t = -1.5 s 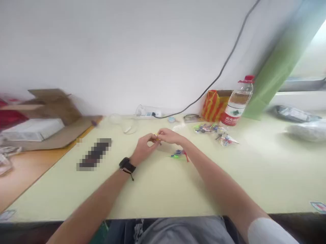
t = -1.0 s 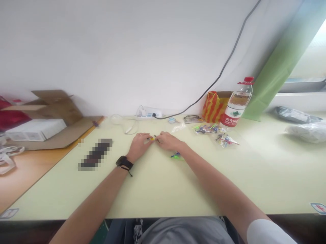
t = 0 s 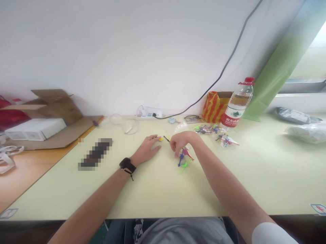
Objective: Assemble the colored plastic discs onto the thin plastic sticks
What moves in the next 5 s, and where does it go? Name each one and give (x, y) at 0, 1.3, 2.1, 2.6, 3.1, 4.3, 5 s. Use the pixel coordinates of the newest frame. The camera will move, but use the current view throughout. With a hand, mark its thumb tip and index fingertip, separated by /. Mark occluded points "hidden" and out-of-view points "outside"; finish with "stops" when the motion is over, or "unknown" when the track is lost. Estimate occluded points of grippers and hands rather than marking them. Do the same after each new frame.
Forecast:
blue plastic disc: (181, 157) (159, 136) (158, 140) (156, 143) stops
blue plastic stick: (181, 159) (160, 139) (163, 143) (170, 140) hidden (175, 142) (175, 142)
red plastic disc: (185, 152) (185, 152) (185, 152) (185, 152) (170, 144) (160, 143) (160, 142)
red plastic stick: (187, 154) (187, 154) (187, 154) (187, 154) (171, 145) (173, 142) (173, 142)
white plastic disc: hidden hidden hidden (187, 147) (187, 147) (187, 148) (176, 133)
white plastic stick: hidden hidden hidden (187, 149) (187, 149) (188, 151) (175, 134)
left hand: (160, 146)/(162, 137) (159, 140)/(158, 139) (161, 142)/(160, 141) (157, 145)/(158, 143) (161, 143)/(161, 138) (160, 143)/(161, 139) (158, 144)/(158, 136)
right hand: (178, 161)/(176, 153) (156, 139)/(158, 137) (160, 140)/(160, 140) (174, 147)/(176, 143) (168, 146)/(169, 144) (186, 152)/(190, 146) (174, 135)/(175, 134)

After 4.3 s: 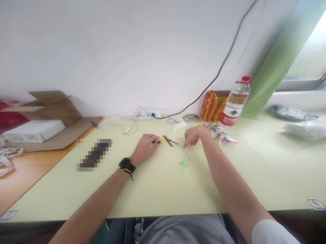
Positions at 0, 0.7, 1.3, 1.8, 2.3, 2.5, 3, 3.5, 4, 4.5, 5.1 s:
white plastic disc: (186, 148) (174, 133) (163, 135) (159, 137) (158, 137) (157, 137) (153, 147) (153, 145) (154, 145) hidden hidden
white plastic stick: (187, 150) (174, 133) (164, 133) (161, 138) (159, 137) (159, 134) (168, 139) (169, 142) stops
green plastic disc: (184, 163) (184, 163) (184, 163) (184, 163) (184, 163) (184, 163) (184, 163) (184, 163) (186, 164) (160, 136) (160, 137)
green plastic stick: (184, 165) (184, 165) (184, 165) (184, 165) (184, 165) (184, 165) (184, 165) (184, 165) (185, 167) (162, 135) (162, 136)
left hand: (159, 143)/(160, 139) (157, 144)/(157, 136) (160, 141)/(162, 135) (159, 140)/(160, 136) (158, 141)/(160, 138) (158, 143)/(157, 142) (155, 148)/(155, 147) (156, 145)/(155, 143) (180, 167)/(190, 157) (160, 137)/(158, 136) (162, 140)/(158, 138)
right hand: (185, 151)/(189, 145) (173, 135)/(174, 134) (162, 139)/(162, 134) (160, 142)/(155, 135) (159, 139)/(159, 137) (161, 136)/(158, 136) (176, 153)/(175, 149) (186, 163)/(181, 159) (186, 148)/(182, 145) (164, 138)/(160, 135) (162, 137)/(162, 136)

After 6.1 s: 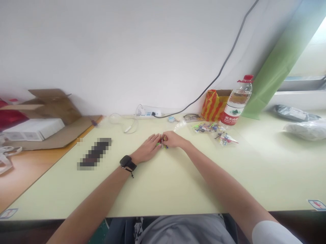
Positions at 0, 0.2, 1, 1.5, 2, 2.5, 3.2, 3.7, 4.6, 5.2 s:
clear plastic bag: (201, 127) (201, 127) (196, 132) (187, 137) (188, 134) (191, 115) (184, 122) (178, 124) (174, 101) hidden
left hand: (162, 146)/(164, 137) (162, 146)/(164, 135) (168, 147)/(171, 140) (174, 131)/(174, 129) (186, 126)/(184, 128) (174, 119)/(174, 123) (174, 134)/(175, 135) (173, 134)/(173, 133) (175, 135)/(175, 133) (177, 139)/(177, 137)
right hand: (164, 144)/(163, 141) (163, 142)/(161, 140) (197, 133)/(199, 129) (191, 137)/(190, 131) (188, 129)/(187, 126) (197, 107)/(196, 106) (186, 121)/(185, 120) (185, 124)/(183, 121) (181, 110)/(180, 109) (188, 137)/(186, 137)

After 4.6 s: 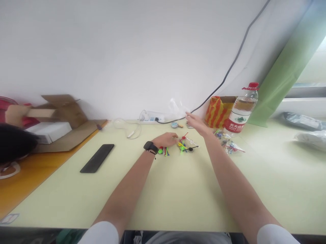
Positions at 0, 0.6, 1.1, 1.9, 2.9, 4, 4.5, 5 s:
yellow plastic disc: (180, 144) (181, 143) (180, 138) (174, 134) (173, 144) stops
yellow plastic stick: (181, 145) (181, 144) (181, 137) (175, 134) (180, 146) (180, 146) hidden hidden
red plastic disc: (184, 138) (184, 138) (184, 138) (184, 138) (197, 143) (181, 132) (177, 144) (178, 143)
red plastic stick: (184, 136) (184, 136) (184, 136) (184, 136) (194, 143) (183, 136) (183, 145) (183, 145)
green plastic disc: (182, 148) (182, 148) (182, 148) (182, 148) (182, 148) (182, 148) (182, 148) (193, 153)
green plastic stick: (182, 149) (182, 149) (182, 149) (182, 149) (182, 149) (182, 149) (182, 149) (193, 154)
left hand: (178, 141)/(178, 139) (180, 146)/(180, 143) (179, 141)/(177, 140) (176, 135)/(174, 134) (172, 149)/(173, 144) (185, 135)/(183, 131) (180, 148)/(181, 144) (180, 146)/(180, 145)
right hand: (185, 116)/(184, 114) (192, 144)/(189, 144) (186, 136)/(182, 135) (176, 136)/(175, 135) (198, 145)/(194, 142) (183, 134)/(183, 134) (184, 144)/(184, 142) (197, 157)/(192, 153)

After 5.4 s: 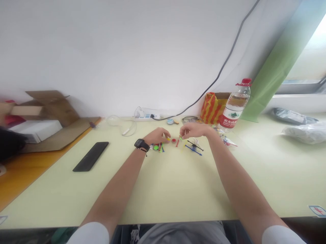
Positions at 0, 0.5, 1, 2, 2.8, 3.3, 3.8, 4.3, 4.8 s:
green plastic disc: (181, 138) (174, 127) (169, 143) stops
green plastic stick: (182, 138) (176, 127) (180, 139) (181, 142) stops
blue plastic disc: (194, 149) (194, 149) (194, 149) (194, 149) (194, 149) (192, 147) (178, 127) stops
blue plastic stick: (194, 150) (194, 150) (194, 150) (194, 150) (194, 150) (192, 148) (179, 128) (178, 125) (178, 132)
left hand: (170, 143)/(170, 139) (178, 132)/(176, 128) (171, 149)/(171, 146) (177, 143)/(177, 139) (178, 144)/(181, 144) (181, 141)/(183, 142) (180, 129)/(183, 127) (177, 127)/(179, 125) (176, 133)/(176, 133)
right hand: (184, 139)/(183, 138) (175, 130)/(176, 130) (180, 144)/(179, 140) (187, 145)/(188, 143) (195, 149)/(192, 147) (192, 147)/(192, 145) (176, 127)/(178, 127) (178, 127)/(174, 123) (178, 129)/(177, 130)

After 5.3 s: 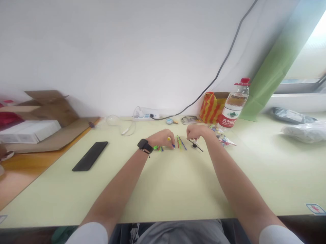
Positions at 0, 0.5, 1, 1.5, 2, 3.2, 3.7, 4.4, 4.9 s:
black plastic disc: (195, 146) (195, 145) (186, 143) (180, 129) (174, 127) (167, 148) (167, 148) (167, 148) hidden
black plastic stick: (196, 146) (197, 146) (187, 143) (181, 131) (174, 130) (184, 142) (184, 142) (184, 142) (181, 145)
white plastic disc: (194, 140) (194, 140) (194, 140) (194, 140) (194, 140) (182, 130) (176, 123) (177, 135) (172, 151)
white plastic stick: hidden hidden hidden (194, 141) (194, 141) (182, 127) (178, 123) (185, 132) (178, 140)
left hand: (174, 149)/(174, 146) (172, 146)/(174, 139) (169, 146)/(171, 139) (177, 132)/(176, 126) (177, 130)/(176, 129) (178, 135)/(177, 128) (177, 126)/(178, 123) (180, 139)/(178, 139) (173, 153)/(173, 154)
right hand: (189, 142)/(190, 141) (196, 146)/(194, 144) (188, 143)/(185, 142) (180, 128)/(178, 128) (175, 129)/(176, 127) (181, 133)/(184, 131) (177, 123)/(176, 122) (186, 136)/(184, 133) (176, 141)/(178, 136)

